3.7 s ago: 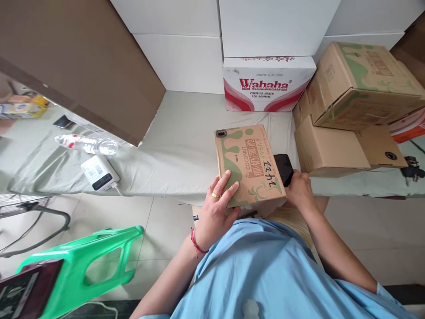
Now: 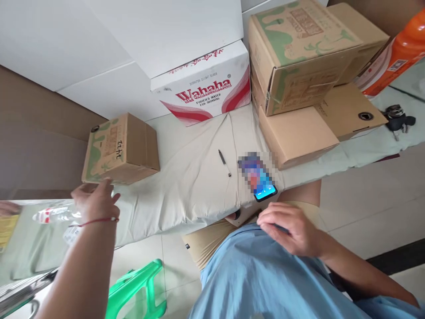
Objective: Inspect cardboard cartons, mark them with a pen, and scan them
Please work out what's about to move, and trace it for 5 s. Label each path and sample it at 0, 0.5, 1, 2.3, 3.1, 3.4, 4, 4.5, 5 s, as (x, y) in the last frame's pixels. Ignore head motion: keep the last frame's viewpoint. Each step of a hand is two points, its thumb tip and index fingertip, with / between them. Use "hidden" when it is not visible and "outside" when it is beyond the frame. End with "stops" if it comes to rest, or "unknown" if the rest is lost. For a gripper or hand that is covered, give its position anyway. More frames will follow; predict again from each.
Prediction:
green-printed coconut carton: (300, 55) (300, 55) (278, 93) (189, 172) (203, 167) (197, 168) (203, 166) (196, 173) (184, 174)
black smartphone: (258, 177) (258, 177) (258, 177) (259, 173) (252, 171) stops
right hand: (264, 225)/(259, 227) (364, 61)/(336, 63) (339, 132)/(308, 115) (256, 186)/(270, 164) (232, 188)/(231, 178) (242, 179)/(238, 177) (254, 170)/(247, 170) (244, 184)/(237, 182) (225, 218)/(210, 196)

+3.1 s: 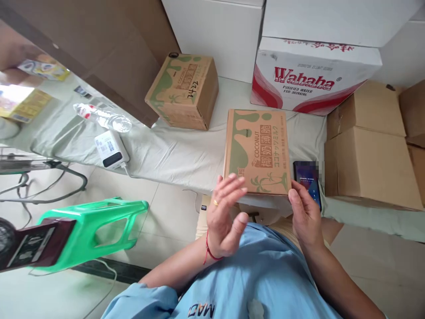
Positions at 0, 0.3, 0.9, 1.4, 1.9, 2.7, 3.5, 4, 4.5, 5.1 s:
green-printed coconut carton: (258, 152) (262, 151) (266, 152) (260, 156) (252, 151) (261, 146) (256, 166) (262, 153) (252, 169) (227, 158)
left hand: (242, 213)/(245, 188) (239, 208)/(234, 176) (271, 221)/(286, 197) (230, 209)/(235, 191) (218, 194)/(215, 205) (201, 187)/(213, 185) (227, 181)/(222, 166) (232, 191)/(227, 187) (188, 194)/(205, 187) (220, 202)/(214, 198)
right hand: (290, 190)/(283, 178) (301, 186)/(287, 181) (314, 184)/(296, 179) (301, 192)/(286, 185) (276, 214)/(290, 190) (307, 199)/(299, 176) (280, 198)/(277, 175) (292, 196)/(293, 175) (309, 203)/(297, 175) (269, 179)/(256, 162)

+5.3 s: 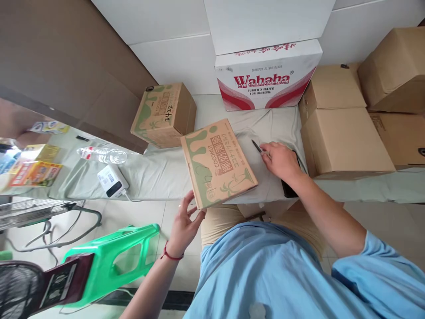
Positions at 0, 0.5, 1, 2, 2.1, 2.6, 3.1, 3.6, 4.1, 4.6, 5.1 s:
green-printed coconut carton: (218, 163) (219, 162) (221, 150) (225, 151) (226, 151) (225, 151) (227, 150) (226, 150) (227, 155) (219, 153) (224, 141)
black smartphone: (291, 182) (291, 182) (291, 182) (291, 182) (291, 182) (291, 182) (291, 182) (291, 182) (291, 182) (292, 170) (290, 171)
black and white pen: (260, 150) (257, 148) (316, 180) (280, 187) (279, 187) (279, 181) (282, 183) (280, 190) (263, 156) stops
left hand: (205, 208)/(198, 194) (225, 202)/(225, 183) (246, 180)/(241, 155) (245, 179)/(246, 149) (245, 179)/(246, 149) (245, 179)/(246, 150) (245, 178)/(247, 149) (245, 178)/(246, 150) (245, 175)/(245, 150) (223, 195)/(194, 168) (214, 183)/(193, 167)
right hand: (262, 155)/(258, 150) (260, 152)/(258, 145) (307, 167)/(304, 181) (259, 179)/(260, 178) (259, 178)/(260, 178) (264, 172)/(264, 174) (267, 171)/(266, 173) (267, 174)/(266, 174) (277, 155)/(269, 145) (284, 192)/(303, 175) (285, 190)/(304, 174)

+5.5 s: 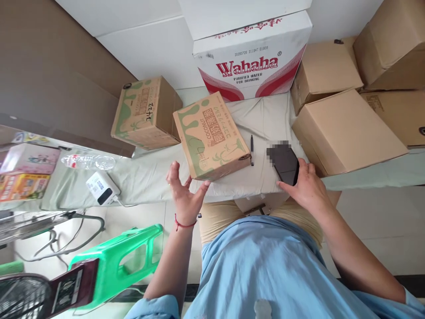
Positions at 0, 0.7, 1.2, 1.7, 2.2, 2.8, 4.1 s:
green-printed coconut carton: (212, 136) (212, 137) (207, 145) (197, 147) (192, 149) (208, 147) (141, 172)
black smartphone: (285, 164) (254, 147) (264, 144) (254, 146) (247, 150) (280, 162) (281, 163)
left hand: (209, 182)/(175, 162) (209, 175)/(199, 161) (200, 168)/(183, 164) (198, 162)/(183, 162) (198, 163)/(185, 163) (176, 183)/(180, 182) (122, 213)/(124, 218)
right hand: (280, 181)/(298, 160) (251, 163)/(254, 144) (254, 172)/(266, 138) (239, 176)/(273, 132) (230, 180)/(269, 139) (276, 177)/(292, 157) (178, 231)/(167, 196)

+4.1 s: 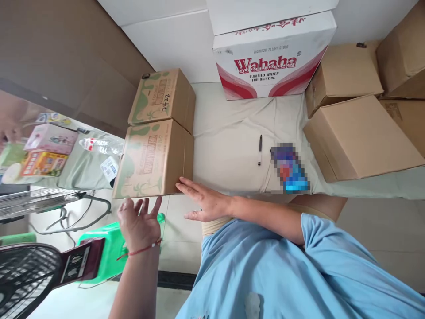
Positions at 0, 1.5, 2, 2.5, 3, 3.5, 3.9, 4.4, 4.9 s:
plain brown taped carton: (360, 138) (360, 142) (280, 115) (204, 157) (214, 172) (213, 188) (221, 189) (254, 170) (259, 166)
black smartphone: (290, 169) (290, 169) (290, 169) (289, 167) (337, 160) (344, 158) stops
black and white pen: (260, 150) (260, 150) (260, 150) (260, 150) (260, 150) (261, 146) (293, 142) (317, 142) (317, 142)
left hand: (134, 197)/(135, 202) (344, 154)/(329, 144) (276, 149)/(258, 135) (192, 184)/(187, 171) (176, 185)/(191, 179) (176, 194)/(190, 185) (183, 193)/(197, 182) (195, 150)/(218, 153) (210, 158)/(213, 164)
right hand: (185, 219)/(176, 185) (419, 169)/(384, 155) (338, 189)/(369, 153) (282, 181)/(303, 158) (325, 175)/(364, 157) (259, 156)/(266, 140) (293, 148)/(302, 134) (307, 152)/(286, 147) (310, 150)/(285, 147)

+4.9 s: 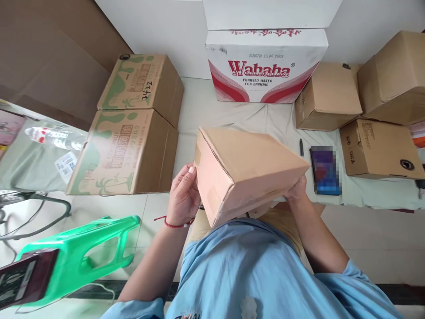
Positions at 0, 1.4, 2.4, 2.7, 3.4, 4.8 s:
plain brown taped carton: (247, 175) (236, 173) (244, 177) (252, 177) (277, 186) (241, 181)
left hand: (195, 166)/(198, 172) (190, 174)/(202, 171) (190, 186)/(199, 165) (215, 193)/(200, 164) (238, 208)/(217, 188) (199, 172)/(207, 170)
right hand: (297, 161)/(273, 155) (279, 200)/(288, 180) (294, 181)/(284, 171) (292, 183)/(281, 177) unknown

